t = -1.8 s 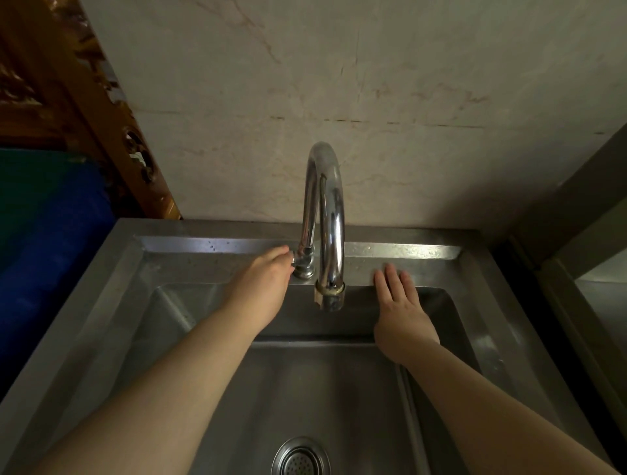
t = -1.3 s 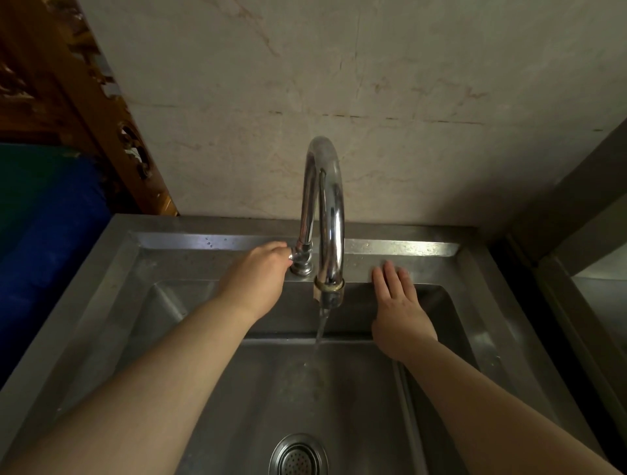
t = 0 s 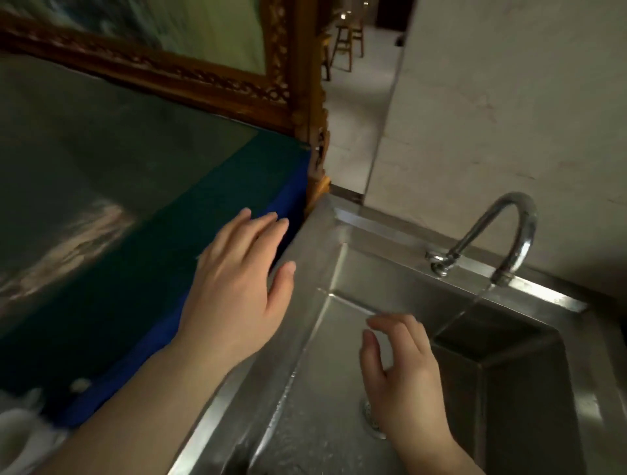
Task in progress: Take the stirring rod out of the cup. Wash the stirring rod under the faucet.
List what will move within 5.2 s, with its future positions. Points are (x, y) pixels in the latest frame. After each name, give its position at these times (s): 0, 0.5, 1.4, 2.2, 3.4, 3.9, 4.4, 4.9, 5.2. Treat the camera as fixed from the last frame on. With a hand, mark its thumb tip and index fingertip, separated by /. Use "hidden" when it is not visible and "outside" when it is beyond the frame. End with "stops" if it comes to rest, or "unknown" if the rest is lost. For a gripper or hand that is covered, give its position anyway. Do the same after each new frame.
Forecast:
twisted metal stirring rod: hidden (48, 411) (58, 394) (135, 398) (500, 355) (470, 356) (463, 335) (458, 321) (455, 318)
left hand: (288, 261)/(281, 222) outside (37, 455)/(9, 418) outside (466, 310)/(463, 293) (481, 301)/(498, 309) (475, 291)/(488, 283) (448, 270)/(457, 273) (454, 291)/(461, 292)
right hand: (366, 339)/(366, 325) (86, 450)/(85, 423) (72, 376)/(51, 389) (171, 377)/(148, 390) (523, 390)/(523, 383) (454, 388)/(451, 387) (467, 305)/(454, 323) (458, 302)/(445, 315) (458, 300)/(452, 316)

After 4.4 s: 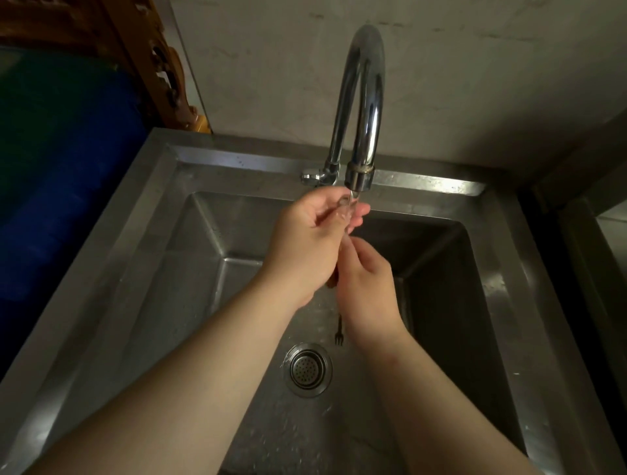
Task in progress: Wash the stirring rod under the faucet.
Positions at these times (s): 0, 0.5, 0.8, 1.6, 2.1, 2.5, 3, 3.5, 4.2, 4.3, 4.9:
twisted metal stirring rod: (342, 272) (335, 255) (331, 253) (318, 247) (313, 252) (319, 266) (317, 291) (353, 349) (354, 362) stops
left hand: (344, 208)/(358, 192) (305, 191)/(316, 191) (322, 217)/(328, 215) (300, 240)/(295, 239) (303, 247)/(307, 248) (316, 272)/(322, 273) (313, 278)/(315, 281) (308, 305)/(293, 281) (265, 339)/(256, 308) (260, 341)/(251, 309) outside
right hand: (339, 232)/(324, 262) (328, 230)/(318, 253) (328, 228)/(327, 252) (346, 241)/(344, 253) (354, 240)/(359, 248) (329, 224)/(327, 241) (367, 308)/(363, 305) (350, 384)/(347, 388) (351, 395)/(356, 403) (349, 397)/(355, 403) (135, 435)/(133, 420)

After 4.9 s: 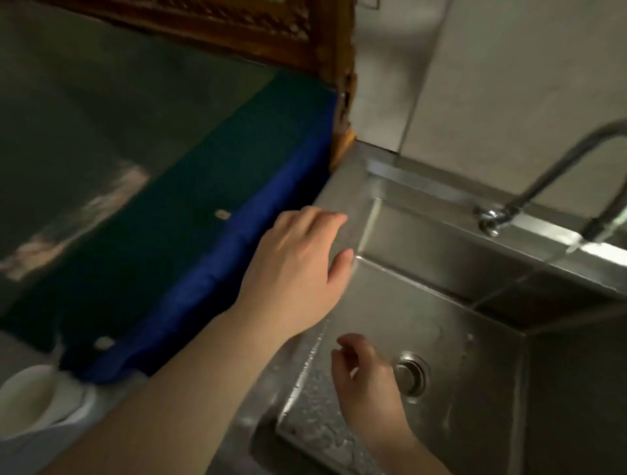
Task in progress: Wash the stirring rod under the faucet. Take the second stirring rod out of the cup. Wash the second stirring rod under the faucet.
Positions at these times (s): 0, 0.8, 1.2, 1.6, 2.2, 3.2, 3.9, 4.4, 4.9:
twisted metal stirring rod: hidden (47, 362) (69, 350) (105, 341) (197, 311) (589, 340) (535, 306) (536, 291) (501, 290)
left hand: (346, 250)/(337, 218) outside (49, 423)/outside (45, 424)/(9, 390) (73, 372)/(24, 330) (531, 296)/(517, 267) (561, 265)/(590, 269) (565, 243)/(571, 242) (514, 233)/(522, 231)
right hand: (335, 356)/(334, 345) (28, 358)/(30, 345) (69, 330)/(42, 349) (119, 318)/(88, 334) (231, 300)/(208, 302) outside (522, 328)/(512, 336) (574, 248)/(536, 252) (506, 299)/(490, 304)

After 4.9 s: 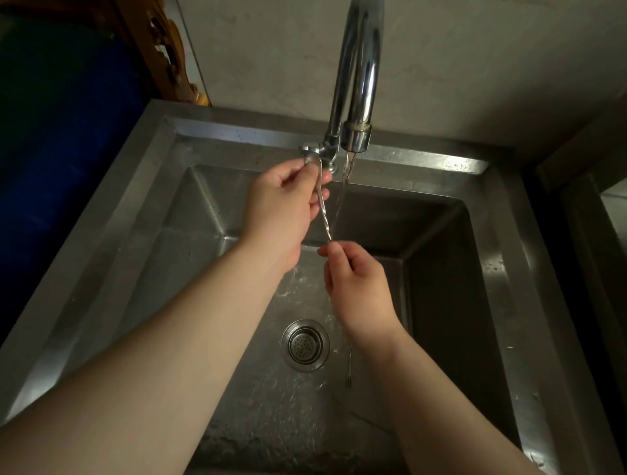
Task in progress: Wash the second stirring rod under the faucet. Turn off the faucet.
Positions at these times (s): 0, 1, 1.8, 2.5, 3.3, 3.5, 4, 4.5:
twisted metal stirring rod: (329, 235) (311, 235) (339, 229) (328, 300) (331, 315) stops
left hand: (313, 166)/(321, 161) (316, 253)/(314, 250) (341, 216)/(343, 216) (304, 205)/(286, 181) (303, 182)/(306, 140) (302, 191)/(307, 148) (305, 218)/(315, 177) (307, 222)/(315, 186)
right hand: (331, 244)/(315, 256) (323, 184)/(322, 204) (367, 225)/(374, 225) (325, 343)/(324, 347) (332, 347)/(333, 347) (330, 349)/(334, 331) (321, 352)/(332, 325) (321, 355)/(333, 325)

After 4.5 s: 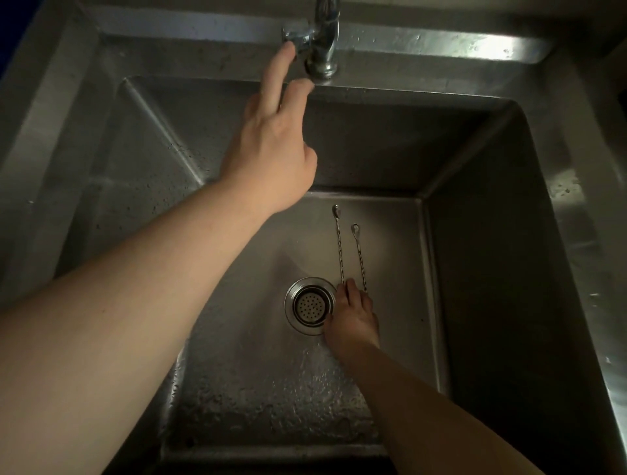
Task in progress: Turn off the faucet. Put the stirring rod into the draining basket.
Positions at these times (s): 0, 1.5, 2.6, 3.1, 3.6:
twisted metal stirring rod: (341, 267) (332, 268) hidden hidden outside
left hand: (301, 145)/(307, 88) (329, 298)/(327, 307) unknown
right hand: (331, 315)/(343, 281) (365, 309)/(367, 310) unknown

